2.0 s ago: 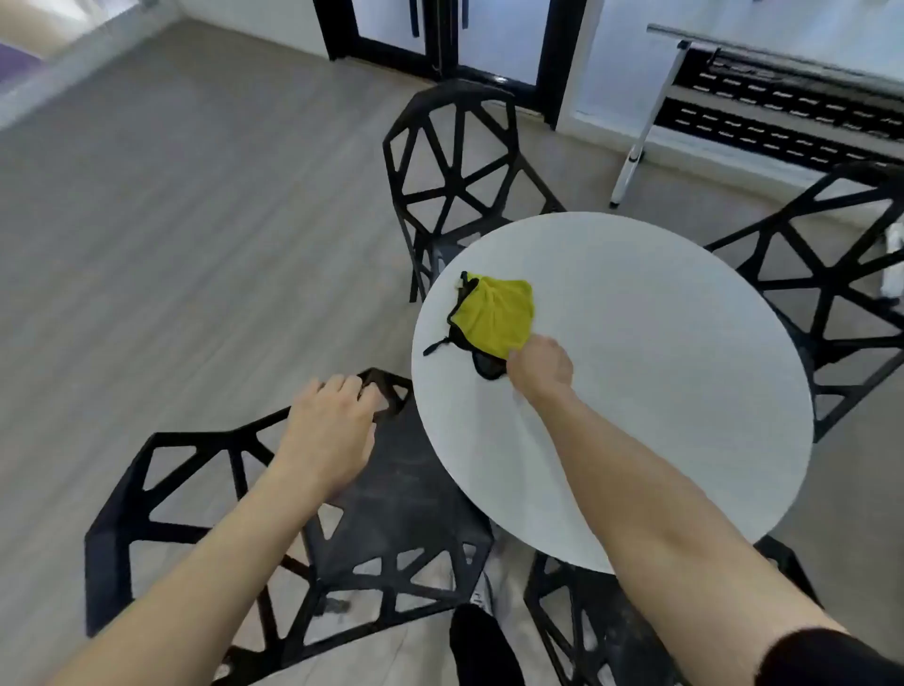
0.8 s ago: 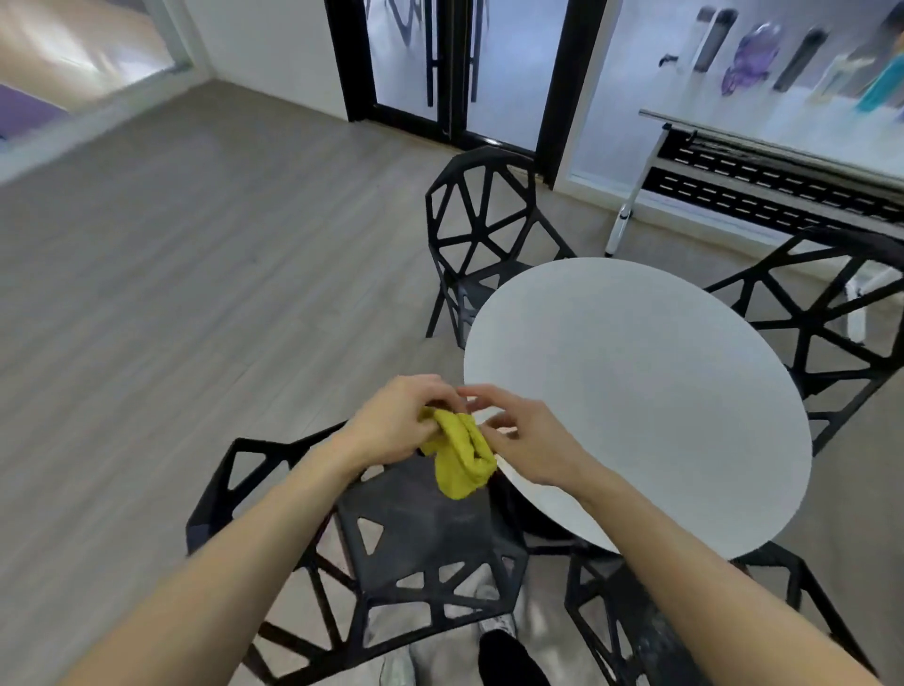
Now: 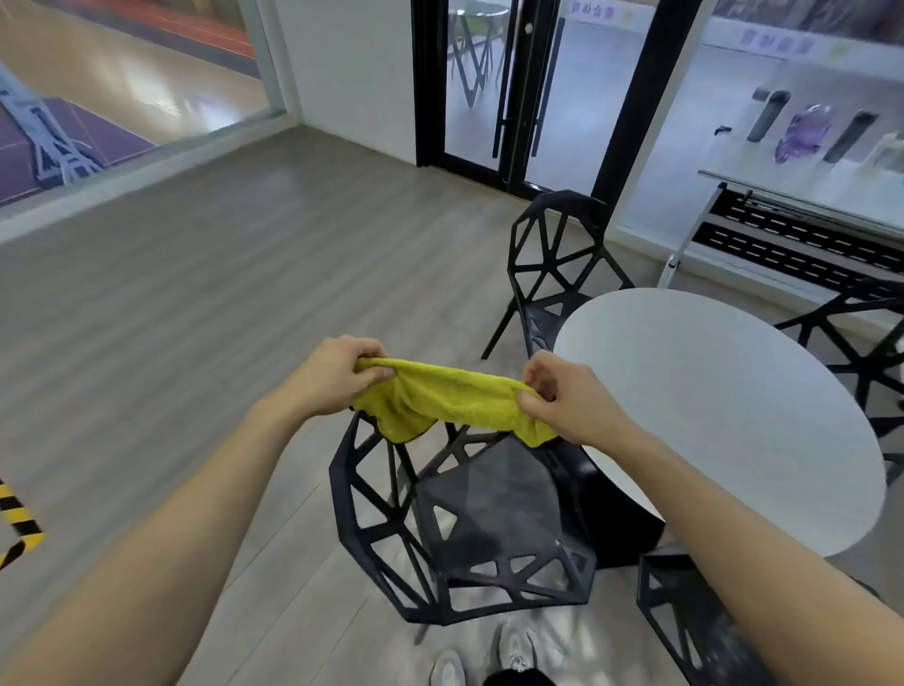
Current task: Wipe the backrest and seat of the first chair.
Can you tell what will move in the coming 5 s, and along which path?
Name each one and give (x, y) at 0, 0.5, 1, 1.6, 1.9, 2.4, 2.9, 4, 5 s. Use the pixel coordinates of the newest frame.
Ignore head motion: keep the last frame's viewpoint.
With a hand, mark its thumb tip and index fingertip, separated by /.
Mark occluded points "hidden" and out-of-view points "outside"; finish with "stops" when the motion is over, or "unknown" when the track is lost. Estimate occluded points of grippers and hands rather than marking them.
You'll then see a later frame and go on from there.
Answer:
yellow cloth with dark backing: (446, 399) (458, 453) (433, 497) (370, 571) (363, 572) (364, 582) (395, 621) (436, 556) (378, 515)
left hand: (390, 371)/(385, 375) (462, 468)/(455, 449) (400, 452)/(402, 440) (363, 499)/(369, 490) (365, 496)/(373, 487) (362, 496)/(374, 489) (362, 493)/(377, 478) (339, 436)/(324, 424) (328, 447)/(331, 430)
right hand: (524, 400)/(530, 392) (470, 447)/(460, 443) (431, 480)/(445, 479) (327, 595)/(347, 605) (341, 567)/(385, 564) (342, 577)/(387, 572) (383, 631)/(405, 600) (439, 533)/(453, 532) (374, 512)/(378, 495)

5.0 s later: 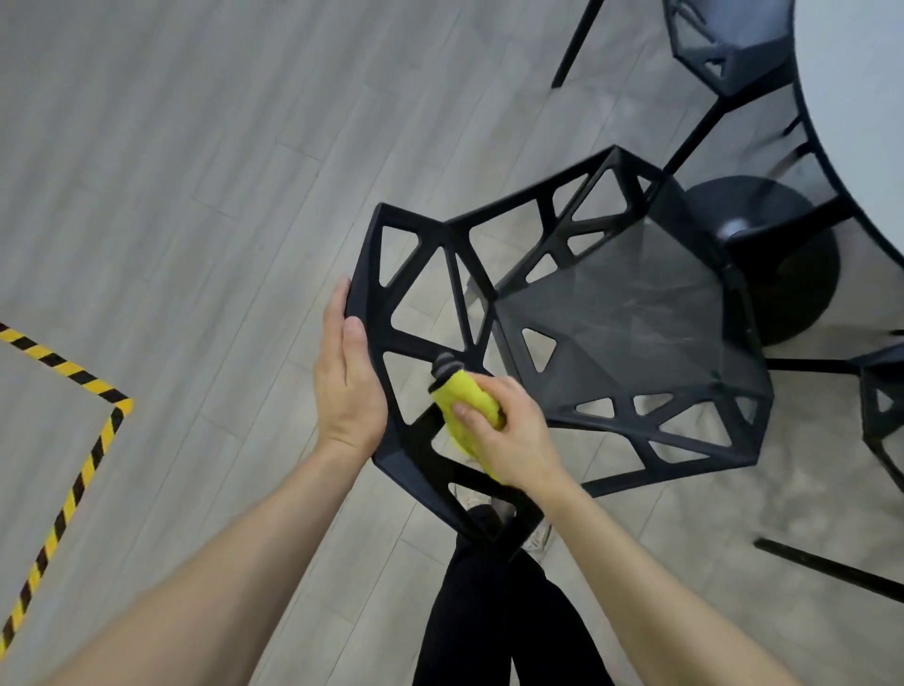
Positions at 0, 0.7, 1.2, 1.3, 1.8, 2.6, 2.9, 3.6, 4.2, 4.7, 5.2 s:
yellow cloth with dark backing: (465, 407) (460, 372) (405, 278) (382, 336) (357, 329) (370, 350) (409, 207) (454, 249) (485, 356) (476, 360) (367, 324)
left hand: (348, 321)/(345, 284) (344, 329)/(340, 292) (321, 329)/(334, 311) (321, 332)/(344, 308) (317, 348)/(358, 363) (327, 354)/(367, 358) (317, 330)/(356, 330) (314, 333)/(354, 323) (314, 344)/(344, 325) (315, 335)/(345, 334) (330, 344)/(341, 348)
right hand: (456, 406)/(456, 375) (454, 374)/(443, 343) (388, 278)/(399, 242) (369, 354)/(365, 307) (350, 349)/(339, 300) (366, 358)/(362, 312) (407, 201)/(420, 187) (452, 264)/(457, 239) (483, 355)/(476, 331) (472, 353)/(469, 334) (378, 340)/(357, 296)

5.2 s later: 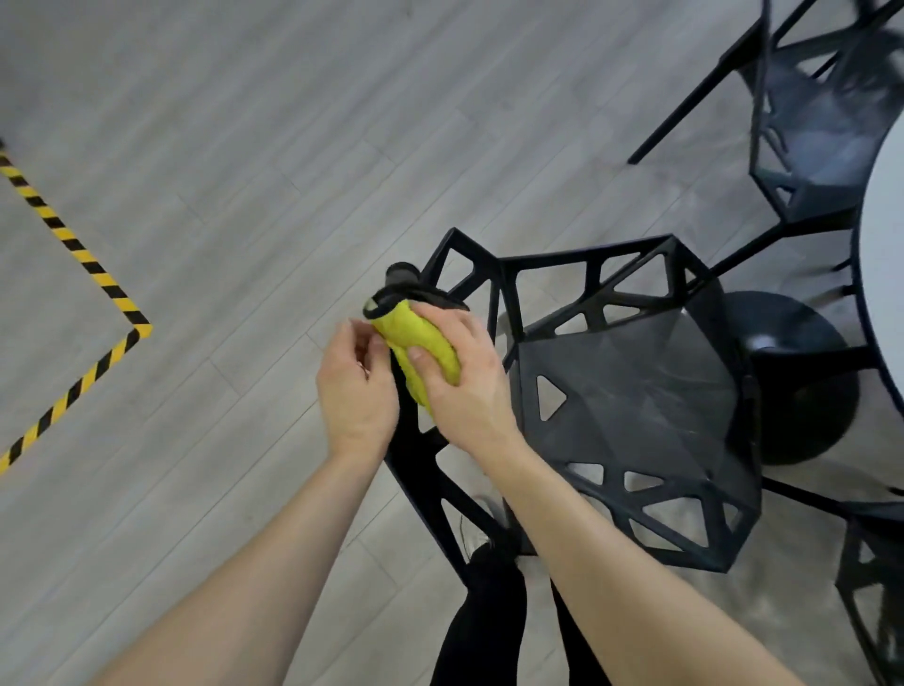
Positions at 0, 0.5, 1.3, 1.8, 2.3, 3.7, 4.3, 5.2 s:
yellow cloth with dark backing: (412, 331) (409, 342) (496, 390) (465, 382) (455, 502) (575, 506) (475, 418) (506, 230)
black lattice chair: (551, 399) (551, 399) (551, 399) (551, 399) (551, 399) (528, 390) (453, 361) (445, 338)
left hand: (371, 337)/(381, 344) (342, 385)/(367, 374) (362, 407)/(379, 424) (319, 352)/(345, 378) (323, 359)/(339, 412) (427, 495)/(440, 495) (310, 412)/(328, 436) (437, 230)/(437, 248)
right hand: (418, 348)/(413, 304) (423, 363)/(410, 318) (500, 401)/(495, 371) (464, 382)/(459, 357) (458, 515)/(440, 479) (580, 503)/(571, 468) (484, 402)/(477, 383) (499, 229)/(511, 202)

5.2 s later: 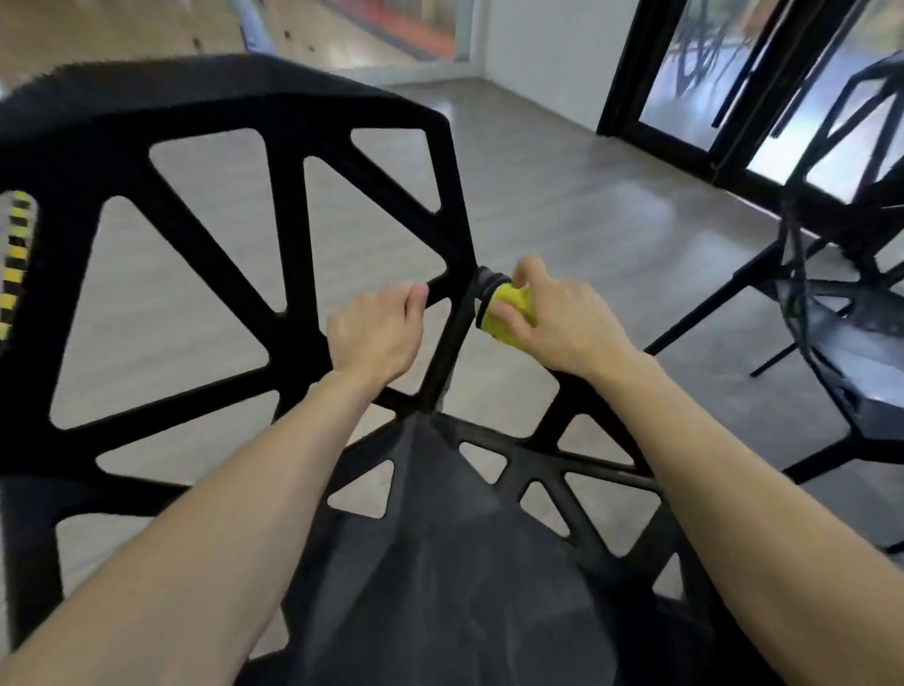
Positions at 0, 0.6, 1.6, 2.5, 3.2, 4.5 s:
yellow cloth with dark backing: (506, 308) (537, 354) (495, 283) (493, 279) (499, 252) (621, 452)
black lattice chair: (374, 467) (367, 455) (374, 401) stops
left hand: (414, 284)/(407, 317) (407, 271)/(403, 307) (438, 248)/(431, 275) (436, 248)/(432, 275) (434, 257)/(429, 272) (435, 256)/(430, 268)
right hand: (498, 300)/(520, 277) (516, 340)/(553, 342) (484, 258)/(514, 271) (490, 256)/(518, 267) (501, 278)/(500, 238) (596, 426)/(629, 421)

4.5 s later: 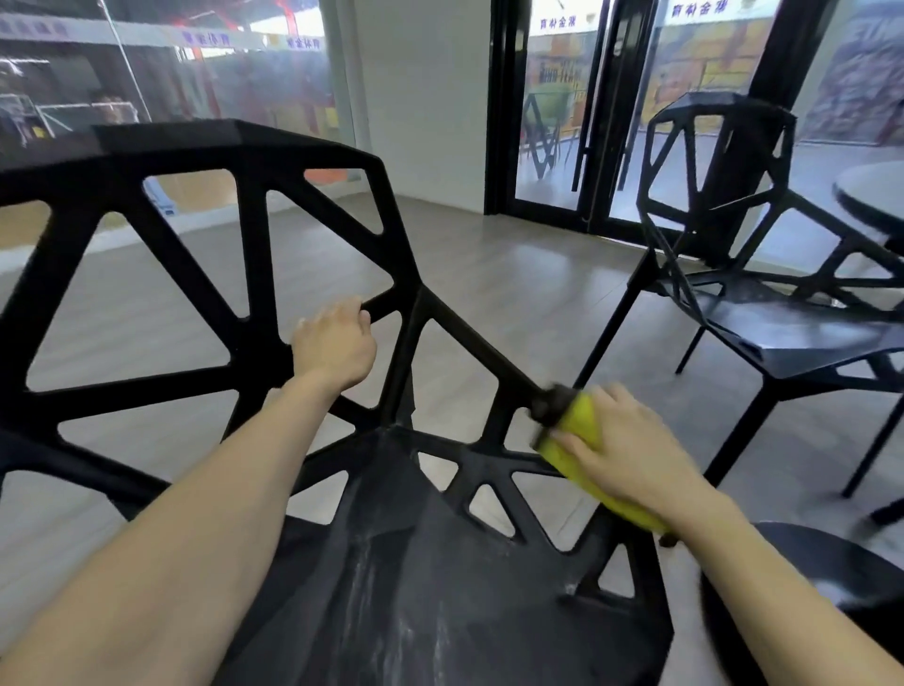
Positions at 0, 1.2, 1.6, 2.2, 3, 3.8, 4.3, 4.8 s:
yellow cloth with dark backing: (582, 441) (588, 426) (595, 428) (450, 462) (366, 412) (356, 420) (283, 475) (238, 434)
black lattice chair: (332, 481) (339, 476) (306, 495) (318, 480) (316, 472) (308, 473) (307, 479) (296, 483)
left hand: (358, 311)/(355, 324) (516, 390)/(507, 367) (501, 399)/(517, 355) (287, 418)/(285, 375) (218, 406)/(222, 359) (151, 431)/(152, 389) (158, 436)/(155, 396) (127, 439)/(138, 376)
right hand: (551, 423)/(579, 410) (573, 422)/(609, 409) (591, 440)/(601, 383) (480, 467)/(437, 440) (387, 422)/(373, 400) (376, 446)/(341, 417) (287, 461)/(245, 440) (257, 430)/(232, 403)

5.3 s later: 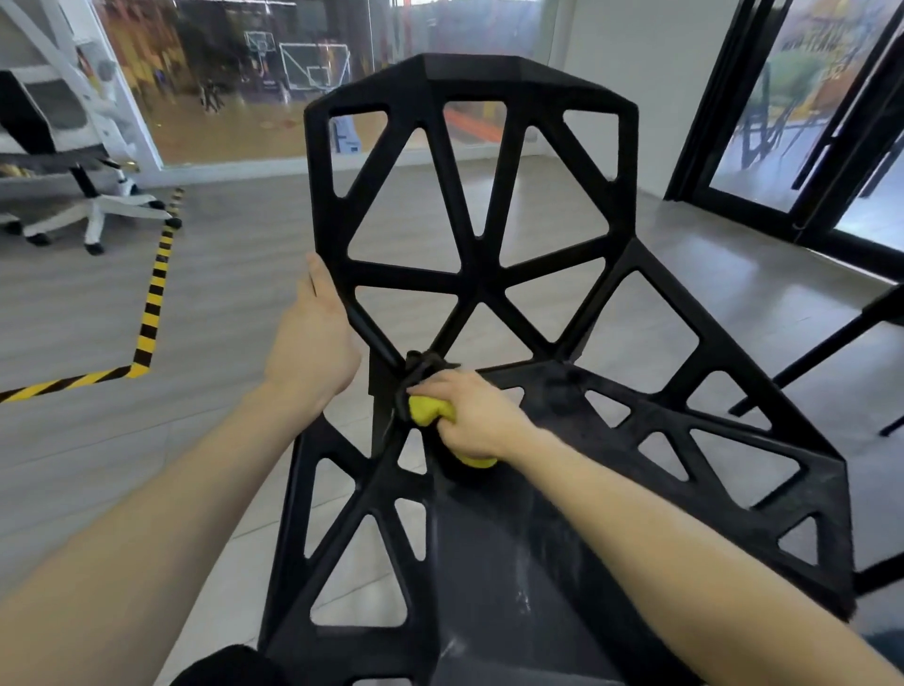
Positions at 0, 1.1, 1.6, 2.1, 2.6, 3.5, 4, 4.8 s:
yellow cloth with dark backing: (431, 409) (499, 384) (364, 295) (359, 296) (384, 343) (401, 441) (314, 320) (330, 399)
black lattice chair: (497, 399) (498, 403) (494, 378) (492, 379) (492, 385) (493, 394) (487, 390) (492, 395)
left hand: (333, 337)/(304, 250) (327, 389)/(314, 291) (324, 368)/(328, 277) (330, 366)/(328, 280) (328, 360)/(323, 277) (328, 391)/(316, 343) (312, 428)/(308, 358) (299, 442)/(313, 430)
right hand: (448, 434)/(414, 409) (517, 411)/(489, 375) (366, 291)/(345, 256) (359, 294)/(338, 263) (397, 357)/(368, 324) (412, 444)/(367, 403) (322, 356)/(299, 311) (351, 420)/(307, 385)

